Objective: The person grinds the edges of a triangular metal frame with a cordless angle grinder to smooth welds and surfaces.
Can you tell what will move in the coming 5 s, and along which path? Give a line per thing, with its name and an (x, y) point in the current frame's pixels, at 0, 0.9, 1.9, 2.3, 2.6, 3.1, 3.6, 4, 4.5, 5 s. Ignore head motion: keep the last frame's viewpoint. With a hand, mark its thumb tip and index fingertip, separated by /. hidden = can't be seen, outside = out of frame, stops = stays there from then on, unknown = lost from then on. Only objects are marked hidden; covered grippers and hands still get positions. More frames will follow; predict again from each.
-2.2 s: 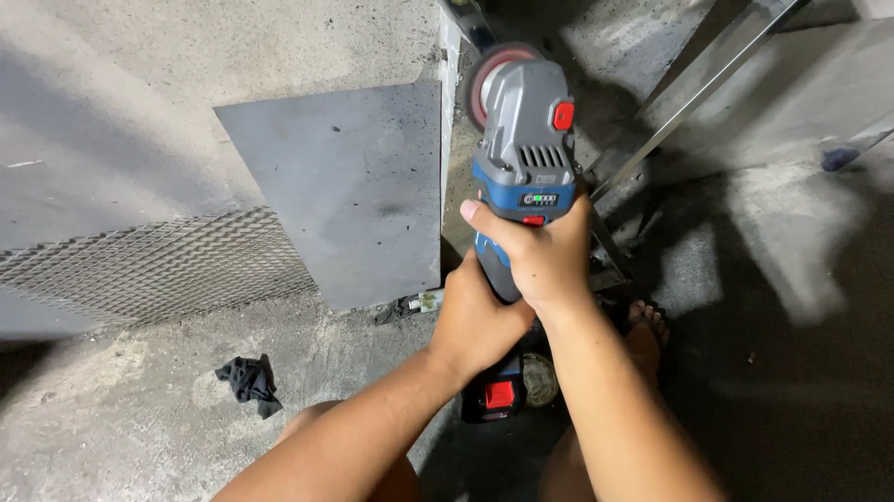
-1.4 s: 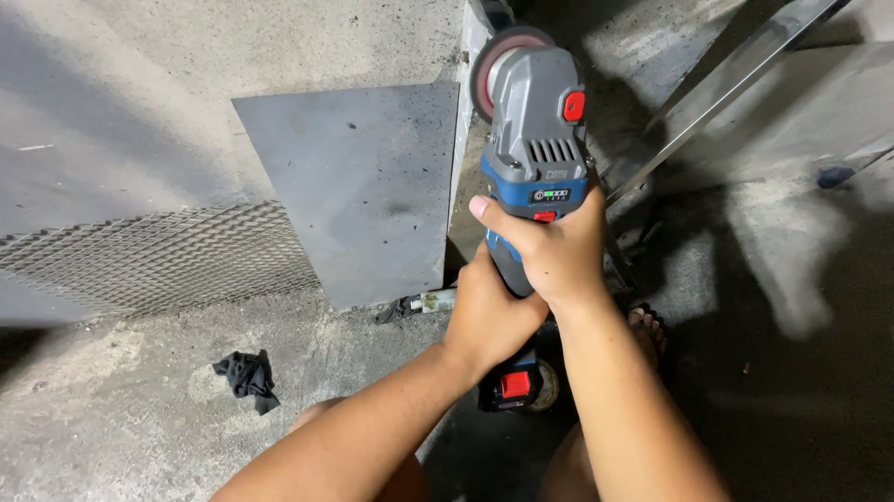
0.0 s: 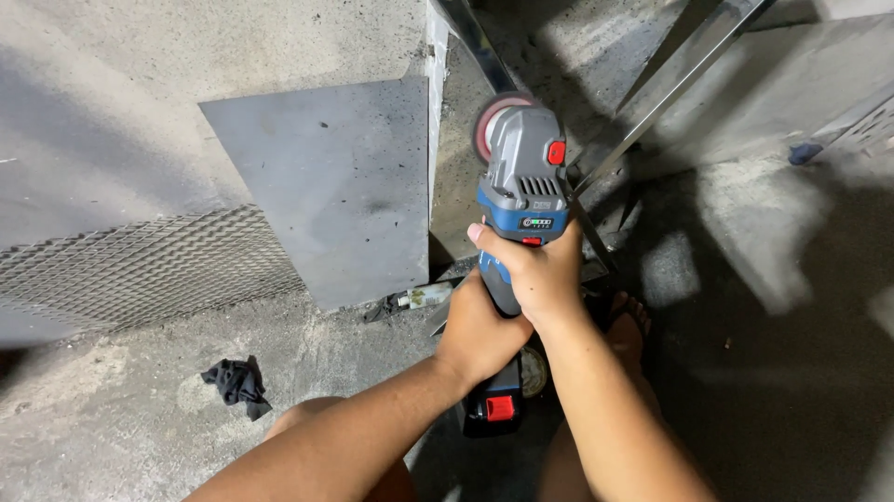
blue and gray cordless angle grinder: (514, 240) (517, 241) (529, 232) (524, 221) (522, 232) (526, 224) (527, 229) (525, 226) stops
left hand: (543, 302)/(510, 279) (543, 302)/(509, 281) (530, 302)/(498, 271) (529, 299)/(496, 266) (526, 301)/(492, 263) (525, 289)/(485, 246) (526, 296)/(485, 248) stops
right hand: (469, 227)/(494, 214) (472, 226)/(495, 214) (495, 208)/(515, 205) (498, 193)/(520, 192) (489, 203)/(511, 203) (487, 196)/(509, 195) (486, 202)/(511, 198) (485, 203)/(508, 196) (486, 205)/(510, 202) (473, 208)/(500, 200)

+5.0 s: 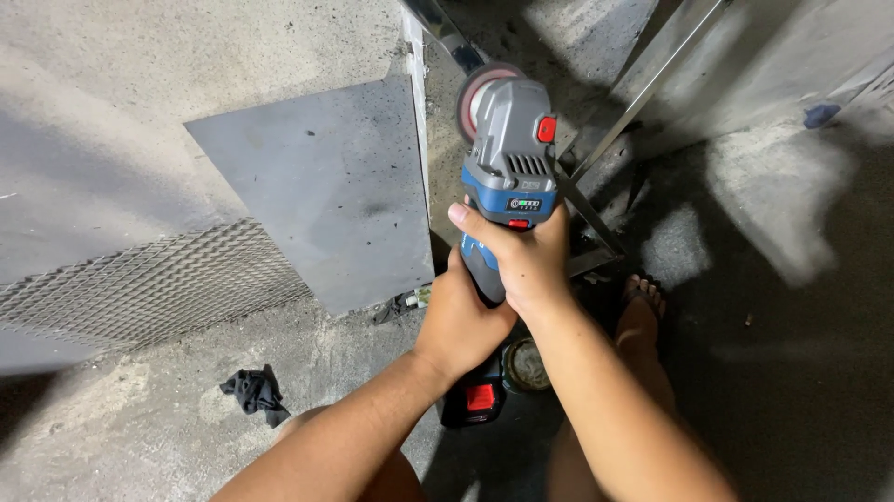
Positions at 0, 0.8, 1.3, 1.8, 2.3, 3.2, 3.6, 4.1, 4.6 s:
blue and gray cordless angle grinder: (500, 223) (507, 231) (497, 212) (487, 198) (494, 211) (511, 228) (515, 231) (509, 212) (493, 198)
left hand: (517, 286)/(468, 243) (512, 298)/(467, 251) (510, 277)/(465, 234) (513, 259)/(461, 215) (517, 273)/(464, 231) (520, 295)/(479, 249) (521, 301)/(480, 253) (520, 282)/(471, 237) (513, 265)/(466, 226)
right hand: (447, 204)/(475, 193) (461, 209)/(483, 205) (440, 193)/(473, 175) (424, 181)/(456, 162) (438, 197)/(468, 177) (466, 209)/(490, 201) (471, 206)/(494, 206) (462, 190)/(486, 185) (427, 185)/(462, 162)

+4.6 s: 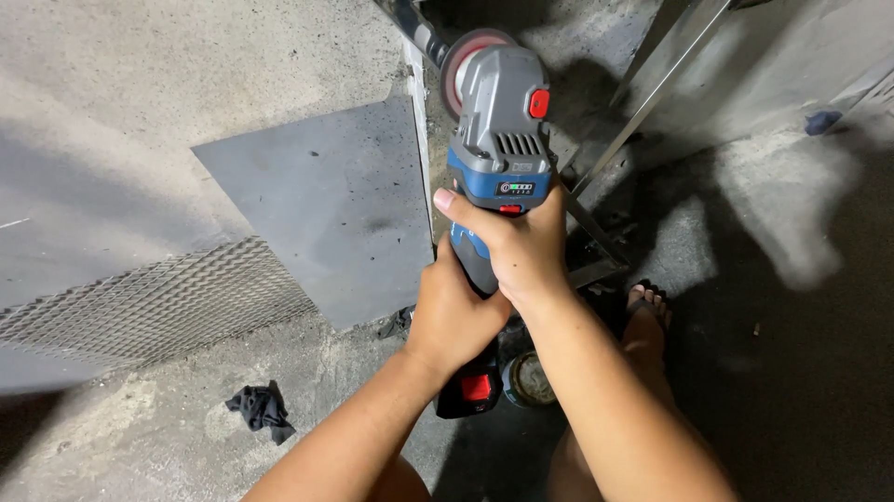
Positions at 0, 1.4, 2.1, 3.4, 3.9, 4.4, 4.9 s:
blue and gray cordless angle grinder: (492, 208) (507, 236) (501, 234) (483, 216) (496, 235) (504, 244) (506, 241)
left hand: (512, 272)/(467, 235) (512, 301)/(469, 257) (513, 299)/(469, 260) (509, 279)/(463, 245) (513, 299)/(458, 257) (517, 311)/(468, 266) (511, 309)/(466, 262)
right hand: (428, 197)/(461, 175) (457, 219)/(482, 213) (456, 220)/(476, 210) (421, 209)/(450, 189) (443, 224)/(471, 211) (461, 225)/(482, 220) (461, 221)/(485, 213)

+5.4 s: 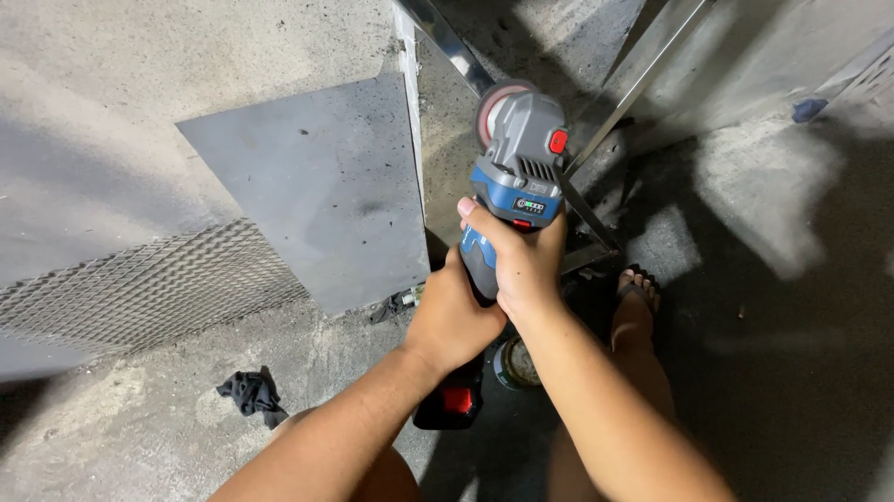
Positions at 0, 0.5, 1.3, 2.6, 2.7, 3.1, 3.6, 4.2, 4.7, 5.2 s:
right hand: (462, 198)/(493, 191) (462, 188)/(484, 186) (467, 179)/(495, 177) (451, 192)/(476, 186) (452, 195)/(478, 190) (464, 199)/(489, 197) (462, 199)/(481, 194) (463, 209)/(487, 204) (457, 212)/(483, 204) (455, 206)/(481, 199)

